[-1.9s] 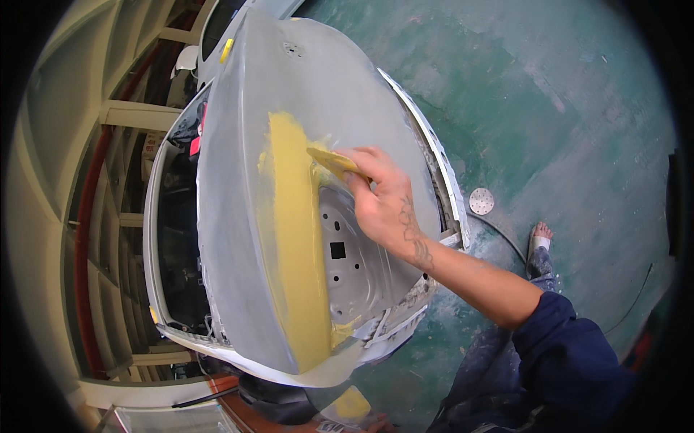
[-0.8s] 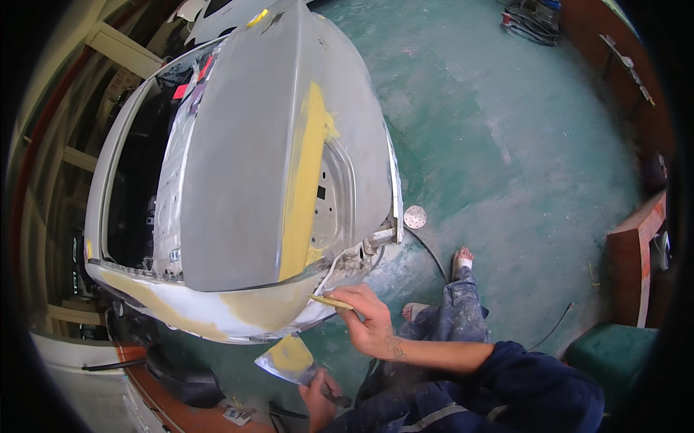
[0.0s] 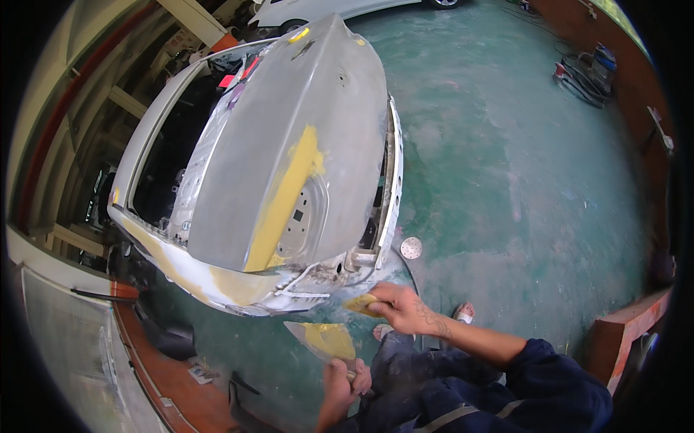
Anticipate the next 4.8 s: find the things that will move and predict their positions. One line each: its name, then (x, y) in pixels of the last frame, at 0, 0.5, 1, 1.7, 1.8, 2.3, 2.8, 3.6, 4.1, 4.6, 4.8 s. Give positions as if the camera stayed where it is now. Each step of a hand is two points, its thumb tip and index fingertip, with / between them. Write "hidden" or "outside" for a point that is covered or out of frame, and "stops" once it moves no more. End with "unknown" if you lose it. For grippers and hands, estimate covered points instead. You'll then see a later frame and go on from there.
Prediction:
yellow plastic filler spreader: (364, 305) (321, 178) (329, 154) (317, 144) (308, 164) (268, 274) (300, 302) (286, 260) (295, 258) (297, 255) (294, 271)
wide metal putty knife: (326, 342) (289, 378) (288, 363) (278, 360) (279, 359) (283, 366) (301, 349) (254, 364) (254, 341) stops
left hand: (328, 361)/(357, 373) (302, 392)/(330, 410) (296, 380)/(325, 399) (283, 373)/(310, 397) (286, 371)/(309, 394) (294, 376)/(321, 383) (312, 359)/(339, 366) (258, 374)/(284, 385) (268, 363)/(277, 366) (274, 374)/(278, 366) (274, 374)/(278, 365)
right hand: (371, 302)/(364, 293) (319, 181)/(317, 178) (331, 164)/(329, 152) (324, 153)/(319, 141) (317, 173)/(311, 159) (285, 283)/(268, 264) (304, 305)/(295, 300) (302, 275)/(288, 256) (310, 272)/(295, 255) (307, 269)/(295, 255) (309, 273)/(296, 263)

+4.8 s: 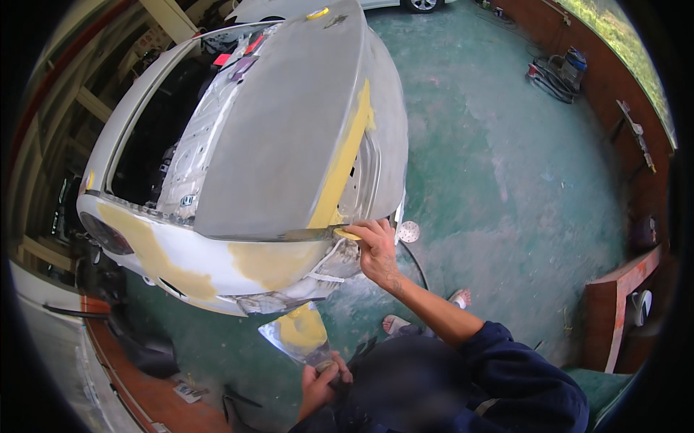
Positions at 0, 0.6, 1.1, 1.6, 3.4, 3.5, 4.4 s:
yellow plastic filler spreader: (347, 234) (394, 259) (460, 288) (558, 255) (586, 248) (589, 243) (362, 220)
wide metal putty knife: (299, 334) (345, 312) (424, 307) (530, 292) (568, 275) (572, 276) (329, 364)
left hand: (335, 366)/(336, 354) (344, 334)/(368, 347) (413, 332)/(429, 351) (528, 310)/(530, 332) (571, 297)/(564, 320) (573, 298)/(564, 321) (347, 380)/(374, 385)
right hand: (363, 235)/(351, 223) (399, 262)/(386, 250) (471, 282)/(456, 277) (568, 253)/(553, 248) (590, 236)/(581, 245) (590, 235)/(581, 246) (380, 234)/(369, 213)

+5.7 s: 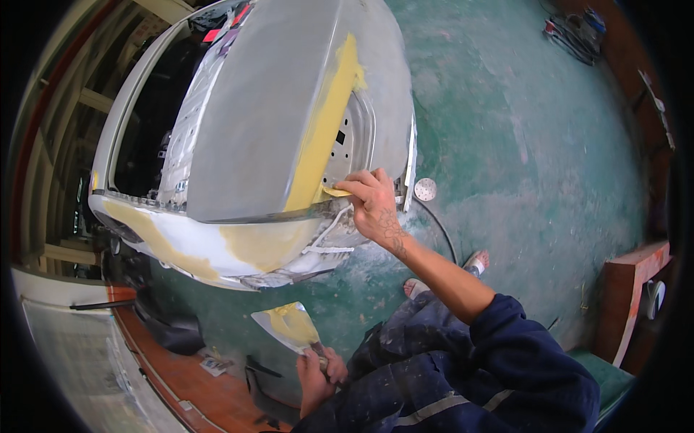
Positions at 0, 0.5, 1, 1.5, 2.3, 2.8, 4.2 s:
yellow plastic filler spreader: (336, 192) (339, 185) (335, 203) (344, 200) (353, 188) (372, 249) (381, 288)
wide metal putty knife: (291, 327) (295, 322) (294, 317) (299, 314) (303, 312) (356, 280) (347, 282)
left hand: (303, 346)/(328, 357) (308, 344)/(332, 354) (308, 338)/(332, 348) (327, 340)/(336, 343) (338, 341)/(340, 327) (348, 308)/(380, 326) (334, 308)/(361, 330)
right hand: (356, 195)/(340, 186) (362, 179)/(342, 183) (353, 210)/(341, 199) (367, 202)/(346, 191) (357, 188)/(352, 185) (388, 250)/(367, 236) (402, 291)/(389, 275)

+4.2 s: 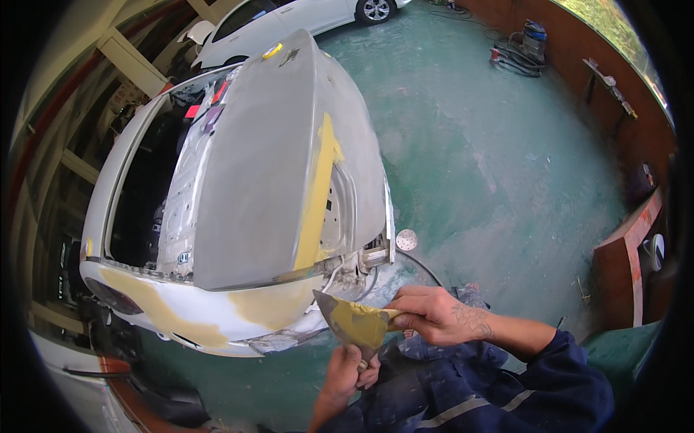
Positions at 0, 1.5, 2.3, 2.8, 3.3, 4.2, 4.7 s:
yellow plastic filler spreader: (385, 317) (356, 304) (330, 340) (320, 268) (323, 270) (328, 281) (300, 292)
wide metal putty knife: (355, 324) (328, 333) (310, 346) (278, 373) (295, 371) (289, 360) (272, 355)
left hand: (348, 346)/(375, 363) (335, 347)/(360, 360) (342, 358)/(336, 347) (320, 380)/(317, 371) (337, 374)/(336, 366) (333, 368)/(329, 359) (317, 367)/(312, 358)
right hand: (403, 315)/(389, 307) (370, 301)/(356, 293) (354, 335)/(328, 318) (331, 279)/(311, 278) (335, 277)/(314, 279) (344, 283)/(322, 274) (321, 294)/(304, 279)

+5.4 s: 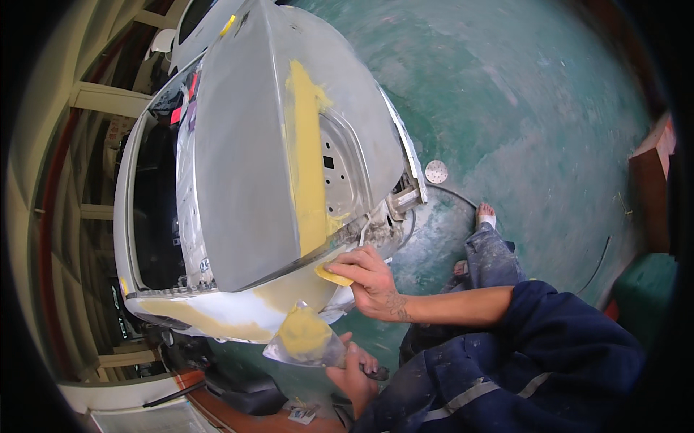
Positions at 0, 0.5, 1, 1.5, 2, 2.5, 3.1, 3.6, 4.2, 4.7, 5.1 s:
yellow plastic filler spreader: (334, 275) (341, 116) (327, 92) (323, 164) (309, 80) (306, 68) (314, 151) (321, 241) (319, 67) (311, 102) (317, 180)
wide metal putty knife: (304, 339) (302, 340) (299, 342) (297, 331) (294, 348) (288, 333) (285, 324) (286, 342) (283, 341) (278, 337) (279, 334)
left hand: (352, 347)/(346, 335) (348, 349)/(351, 342) (343, 351)/(353, 347) (336, 342)/(349, 339) (328, 363)/(343, 354) (325, 347)/(339, 344) (314, 351)/(334, 340) (321, 353)/(333, 350) (315, 357)/(331, 363) (308, 364)/(318, 369) (312, 346)/(322, 346)
right hand: (353, 272)/(330, 260) (347, 124)/(336, 111) (335, 105)/(322, 93) (344, 167)/(323, 151) (320, 90)/(306, 81) (315, 76)/(302, 65) (338, 157)/(315, 142) (346, 248)/(320, 232) (328, 77)/(315, 67) (322, 108)/(309, 99) (335, 186)/(318, 171)

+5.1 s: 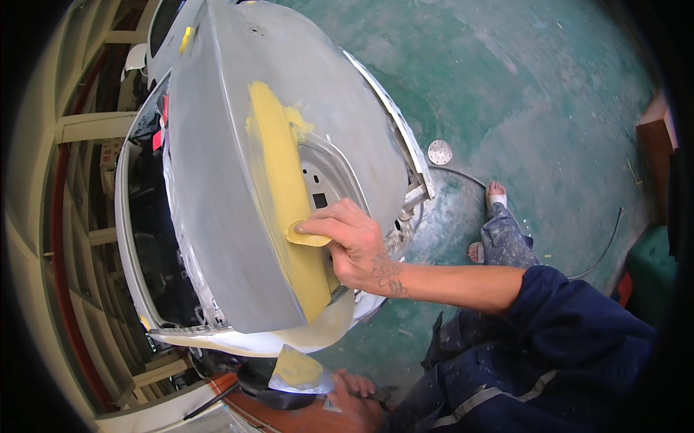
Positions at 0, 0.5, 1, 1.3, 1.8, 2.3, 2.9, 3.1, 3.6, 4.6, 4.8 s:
yellow plastic filler spreader: (308, 235) (338, 321) (270, 71) (280, 120) (309, 248) (326, 329) (290, 96) (271, 79) (293, 196) (312, 156) (273, 73)
wide metal putty knife: (300, 371) (304, 373) (304, 387) (301, 376) (297, 371) (297, 382) (307, 398) (308, 394) (299, 374) (308, 390) (309, 394)
left hand: (333, 379)/(342, 376) (335, 378)/(346, 374) (335, 393)/(348, 399) (331, 392)/(343, 400) (327, 391)/(342, 389) (331, 394)/(341, 392) (344, 407)/(355, 407) (342, 399)/(354, 406) (334, 378)/(342, 378) (341, 397)/(351, 399) (342, 402)/(354, 406)
right hand: (330, 236)/(307, 228) (363, 306)/(333, 303) (281, 78)/(265, 71) (293, 125)/(275, 119) (332, 252)/(306, 242) (352, 324)/(325, 323) (304, 106)/(286, 94) (283, 88)/(265, 79) (319, 198)/(293, 186) (327, 163)/(309, 148) (286, 84)/(267, 74)

